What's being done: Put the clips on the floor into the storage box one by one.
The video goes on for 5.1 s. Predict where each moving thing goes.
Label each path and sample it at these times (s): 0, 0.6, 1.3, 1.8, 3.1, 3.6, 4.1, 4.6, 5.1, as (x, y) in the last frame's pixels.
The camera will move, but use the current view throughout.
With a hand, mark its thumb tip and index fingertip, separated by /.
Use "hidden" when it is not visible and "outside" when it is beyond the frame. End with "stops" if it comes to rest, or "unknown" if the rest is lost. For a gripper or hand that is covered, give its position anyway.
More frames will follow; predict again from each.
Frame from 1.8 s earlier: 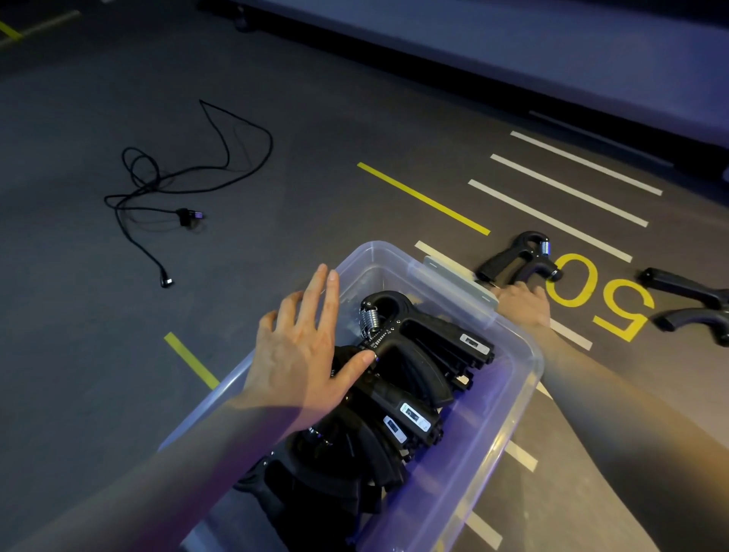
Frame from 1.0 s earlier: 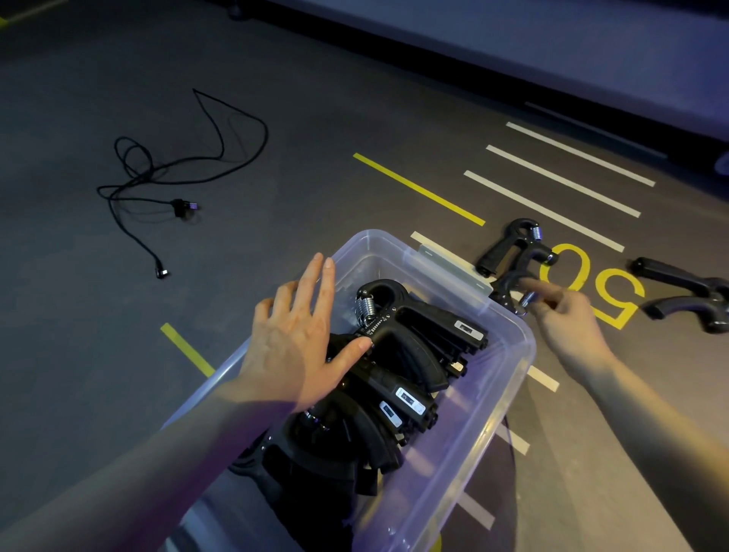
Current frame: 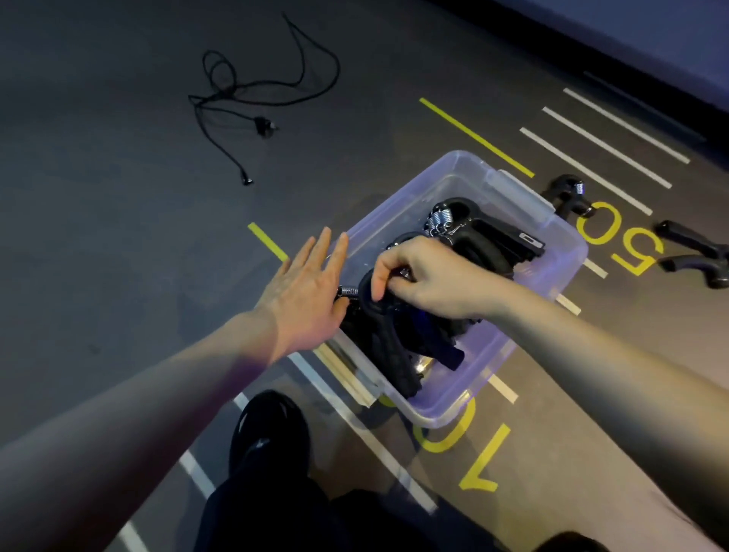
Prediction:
black hand grip clip: (390, 321) (378, 345) stops
black hand grip clip: (567, 196) (567, 196) (567, 196) (567, 196) (574, 211) (595, 131) (461, 218) (480, 217) (480, 217)
left hand: (346, 290)/(341, 225) (335, 294)/(341, 227) (359, 264)/(351, 205) (531, 230)/(510, 173) (581, 241)/(568, 183) (453, 238)/(430, 177) (411, 266)/(386, 198) (416, 263)/(389, 199) (559, 268)/(532, 192)
right hand: (393, 278)/(369, 295) (358, 335)/(349, 279) (351, 317)/(345, 279) (542, 203)/(547, 178) (599, 228)/(586, 220) (637, 191)/(609, 165) (497, 265)/(501, 257) (468, 278)/(472, 230) (579, 244)/(616, 207)

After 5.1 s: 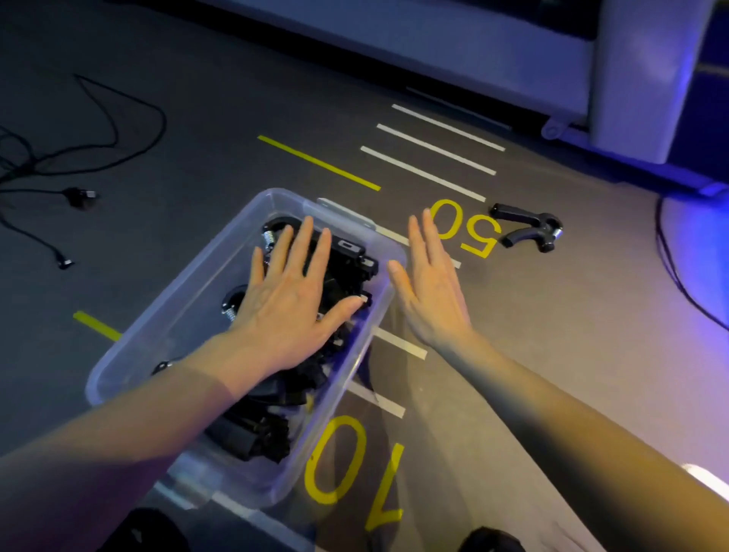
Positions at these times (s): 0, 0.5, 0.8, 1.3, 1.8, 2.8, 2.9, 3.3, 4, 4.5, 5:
black hand grip clip: (530, 228) (530, 228) (530, 228) (533, 230) (534, 231) (319, 250) (307, 259) (253, 317) stops
left hand: (359, 290)/(323, 220) (438, 259)/(415, 202) (444, 254)/(422, 200) (445, 253)/(424, 202) (440, 258)/(422, 206) (271, 309)/(226, 243) (246, 320)/(198, 255) (203, 355)/(153, 289) (206, 357)/(155, 287) (214, 351)/(163, 283) (269, 318)/(221, 245)
right hand: (388, 256)/(413, 213) (498, 254)/(517, 239) (480, 237)/(499, 223) (505, 245)/(515, 255) (533, 246)/(530, 246) (375, 284)/(352, 279) (347, 296)/(327, 284) (270, 348)/(283, 347) (235, 378)/(236, 322) (255, 382)/(256, 303) (282, 340)/(302, 263)

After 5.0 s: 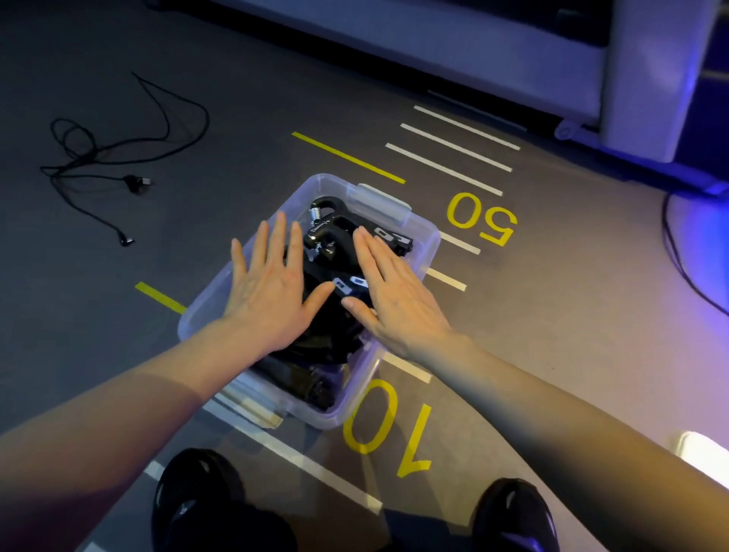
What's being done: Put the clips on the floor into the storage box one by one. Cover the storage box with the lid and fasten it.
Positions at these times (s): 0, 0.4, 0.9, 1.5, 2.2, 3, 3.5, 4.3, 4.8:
white box lid with gray handle: (704, 458) (704, 458) (704, 458) outside outside (715, 363) (443, 268) (309, 273) (307, 270)
left hand: (331, 275)/(291, 214) (546, 296)/(513, 212) (661, 443)/(648, 370) (669, 489)/(671, 437) (659, 536)/(682, 492) (594, 312)/(582, 299) (358, 318)/(342, 319) (263, 360)/(195, 344) (271, 364)/(196, 349)
right hand: (341, 294)/(358, 231) (514, 268)/(563, 224) outside outside outside (662, 357)/(663, 338) (431, 254)/(410, 232) (305, 261)/(279, 259) (334, 217)/(357, 180)

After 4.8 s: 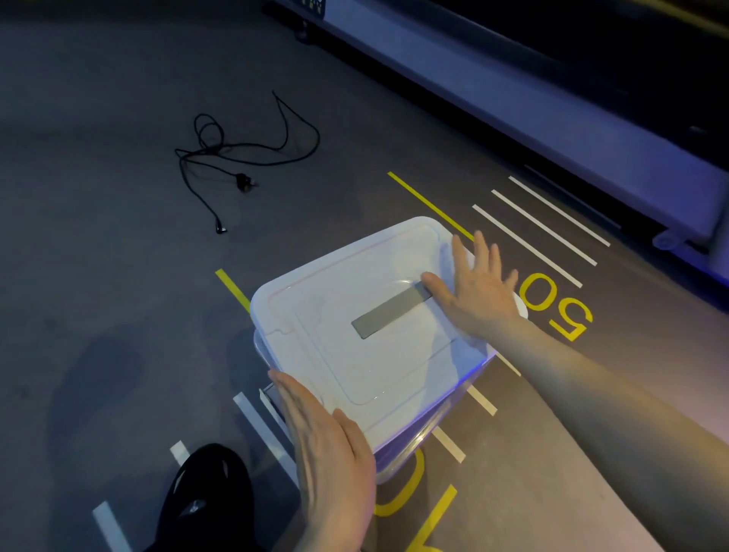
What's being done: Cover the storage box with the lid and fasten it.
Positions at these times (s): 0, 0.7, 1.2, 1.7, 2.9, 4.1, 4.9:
white box lid with gray handle: (390, 316) (390, 310) (393, 321) (391, 331) (389, 333) (391, 330) (394, 336)
left hand: (331, 398)/(275, 363) (325, 389)/(267, 353) (309, 296)/(272, 291) (304, 290)/(285, 308) (356, 303)/(324, 268) (337, 324)/(313, 274) (327, 400)/(287, 388)
right hand: (425, 271)/(453, 240) (438, 276)/(457, 243) (468, 274)/(477, 254) (485, 281)/(487, 265) (470, 284)/(488, 283) (463, 266)/(466, 245) (354, 424)/(363, 340)

